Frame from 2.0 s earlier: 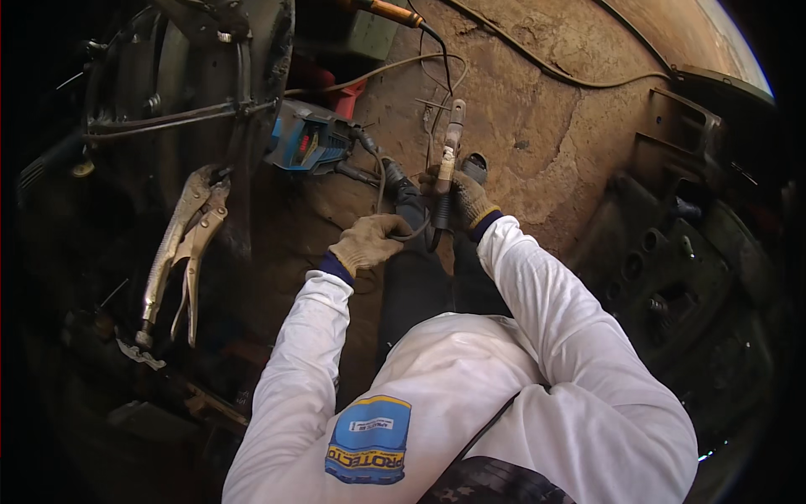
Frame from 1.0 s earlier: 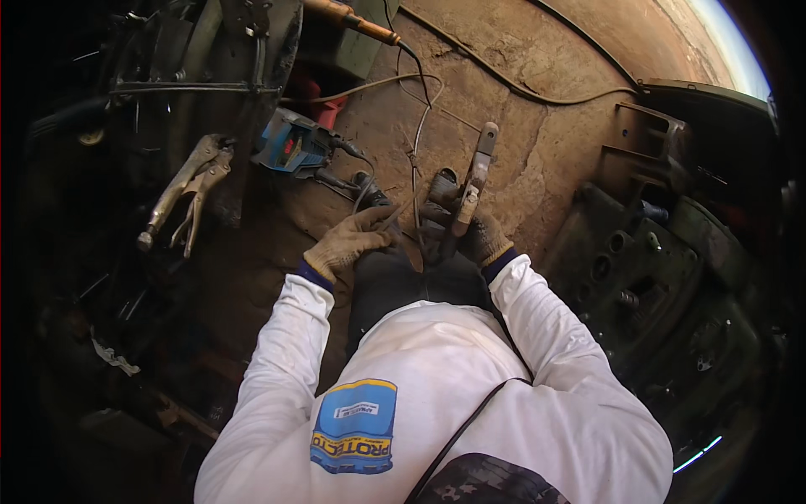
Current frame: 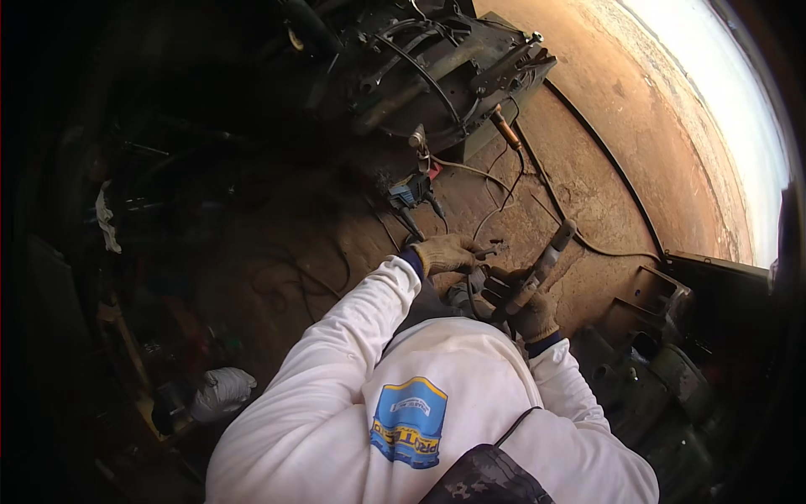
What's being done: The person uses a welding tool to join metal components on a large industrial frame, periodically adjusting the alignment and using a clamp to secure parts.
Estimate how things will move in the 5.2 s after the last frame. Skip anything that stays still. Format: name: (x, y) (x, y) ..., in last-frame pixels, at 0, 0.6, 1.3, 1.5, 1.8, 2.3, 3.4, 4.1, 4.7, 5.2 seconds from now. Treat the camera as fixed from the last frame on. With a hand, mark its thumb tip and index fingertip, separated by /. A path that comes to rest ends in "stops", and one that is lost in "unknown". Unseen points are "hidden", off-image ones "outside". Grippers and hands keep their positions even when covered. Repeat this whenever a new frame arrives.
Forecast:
welding electrode holder: (542, 267) (579, 245) (584, 275) (586, 276) (581, 269) (578, 260) (566, 257) (588, 248) (572, 222) (543, 199)
metal ground clamp with cable: (487, 251) (276, 231) (248, 72) (253, 73) (258, 81) (259, 103) (283, 103) hidden hidden hidden
left hand: (475, 267)/(485, 257) (257, 253)/(265, 255) (228, 87)/(238, 82) (238, 86)/(246, 82) (247, 95)/(255, 90) (253, 121)/(260, 125) (284, 108)/(279, 102) (287, 101)/(277, 83) (426, 100)/(452, 94) (429, 100)/(444, 99)
right hand: (523, 284)/(511, 271) (560, 259)/(560, 264) (562, 284)/(558, 284) (560, 288)/(556, 285) (562, 281)/(558, 282) (561, 271)/(554, 270) (549, 268)/(541, 270) (566, 263)/(567, 254) (557, 245)/(558, 233) (539, 230)/(542, 210)

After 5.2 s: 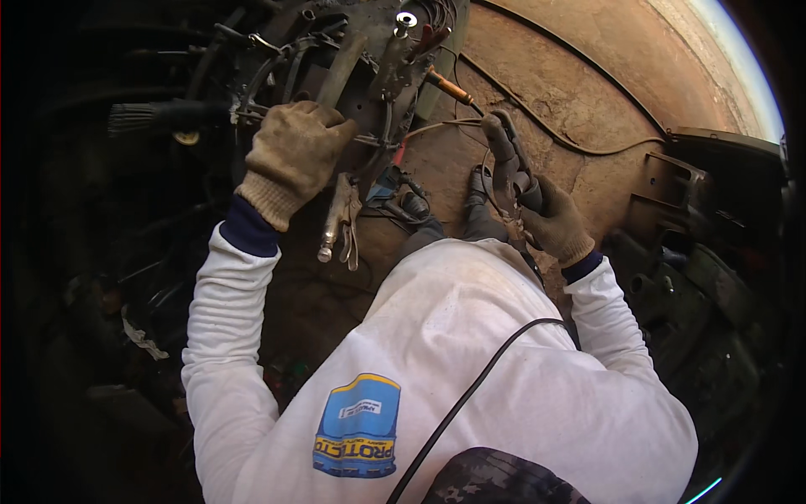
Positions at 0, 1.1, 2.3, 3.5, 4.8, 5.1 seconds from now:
welding electrode holder: (509, 170) (482, 108) (509, 100) (483, 166) (468, 171) (468, 170)
right hand: (516, 210)/(513, 181) (486, 145)/(495, 123) (509, 127)/(499, 123) (492, 210)/(493, 178) (482, 213)/(478, 181) (479, 212)/(477, 179)

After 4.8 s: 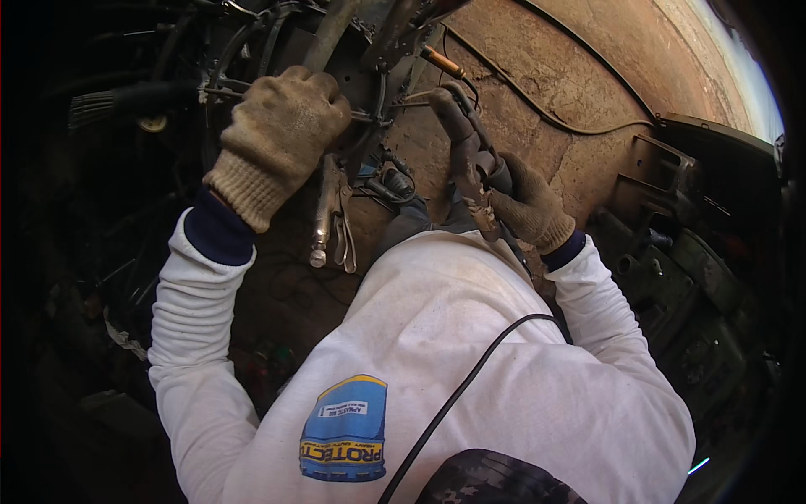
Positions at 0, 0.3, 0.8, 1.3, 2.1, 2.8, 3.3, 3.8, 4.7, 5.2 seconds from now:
welding electrode holder: (470, 151) (470, 150) (469, 151) (470, 150) (468, 135) (472, 123) (467, 124) (465, 125) (459, 131) (479, 122)
left hand: (309, 115)/(329, 102) (313, 117)/(326, 106) (311, 114)/(330, 102) (313, 114)/(328, 104) (320, 116)/(327, 110) (323, 122)/(326, 116) (324, 124)/(327, 116) (323, 123)/(329, 115) (337, 118)/(335, 103) (332, 117)/(332, 108)
right hand: (485, 198)/(479, 162) (483, 197)/(478, 160) (484, 198)/(477, 164) (484, 196)/(478, 165) (498, 180)/(488, 153) (506, 161)/(498, 119) (500, 158)/(493, 121) (497, 158)/(487, 121) (496, 172)/(485, 125) (511, 173)/(501, 119)

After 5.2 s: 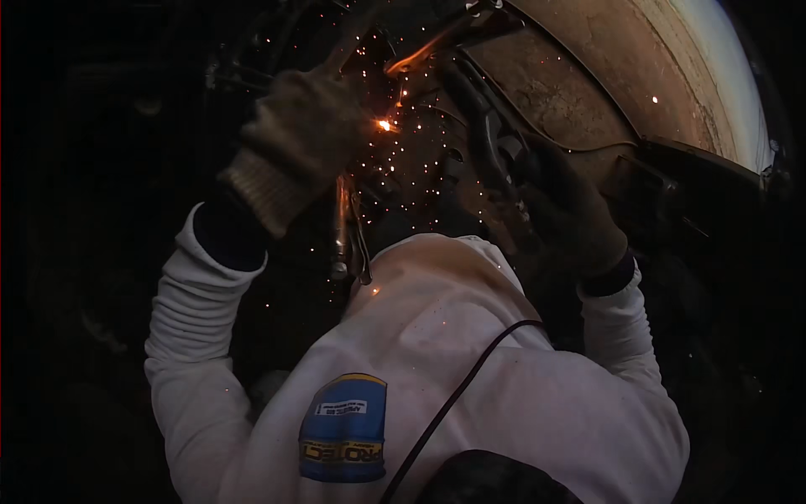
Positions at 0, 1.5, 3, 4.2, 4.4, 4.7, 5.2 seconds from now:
welding electrode holder: (489, 139) (509, 159) (563, 131) hidden hidden outside hidden
left hand: (341, 116)/(342, 108) (331, 108)/(347, 101) (270, 113)/(305, 81) (296, 76)/(278, 94) (284, 94)/(267, 109) (269, 114)/(257, 124) (276, 112)/(261, 122)
right hand: (515, 190)/(509, 138) (527, 198)/(523, 158) (575, 156)/(568, 129) unknown

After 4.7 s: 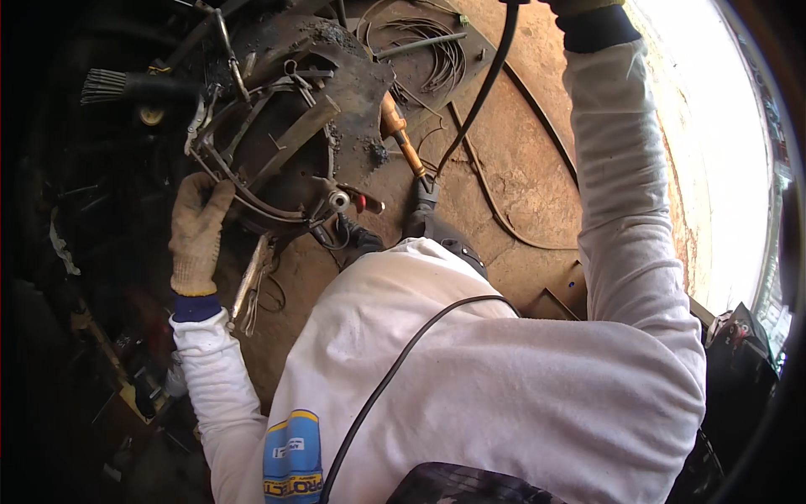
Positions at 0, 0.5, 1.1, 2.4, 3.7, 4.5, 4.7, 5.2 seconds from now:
welding electrode holder: (514, 3) outside hidden hidden hidden hidden hidden hidden
silver locking pliers: (252, 280) (252, 280) (252, 280) (252, 280) hidden (265, 295) (244, 296) (321, 292)
left hand: (227, 183)/(220, 182) (232, 183)/(222, 183) (243, 184)/(230, 183) (207, 209)/(204, 199) (259, 317)/(253, 306) (229, 294)/(220, 280) (210, 338)/(205, 318) (233, 217)/(220, 197)

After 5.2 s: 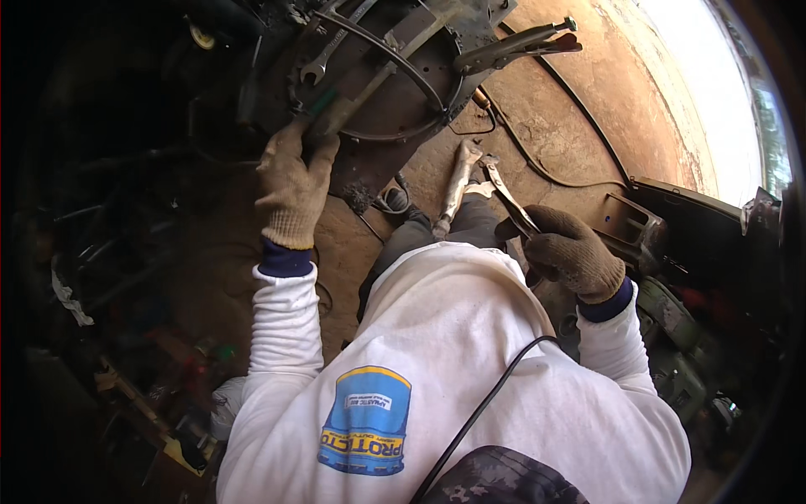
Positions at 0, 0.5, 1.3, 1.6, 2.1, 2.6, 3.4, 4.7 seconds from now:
silver locking pliers: (479, 186) (494, 176) (389, 191) (389, 153) (378, 138) (390, 138) (380, 132) (363, 137)
left hand: (328, 137)/(306, 119) (336, 134)/(318, 119) (412, 177)/(414, 167) (405, 156)/(410, 145) (390, 173)/(408, 133) (393, 147)/(387, 121) (380, 57)/(408, 49) (380, 128)/(400, 120)
right hand: (527, 245)/(504, 230) (534, 238)/(513, 225) (397, 260)/(403, 219) (403, 194)/(394, 186) (367, 179)/(369, 146) (363, 172)/(364, 141) (347, 169)/(356, 131) (344, 199)/(333, 196)

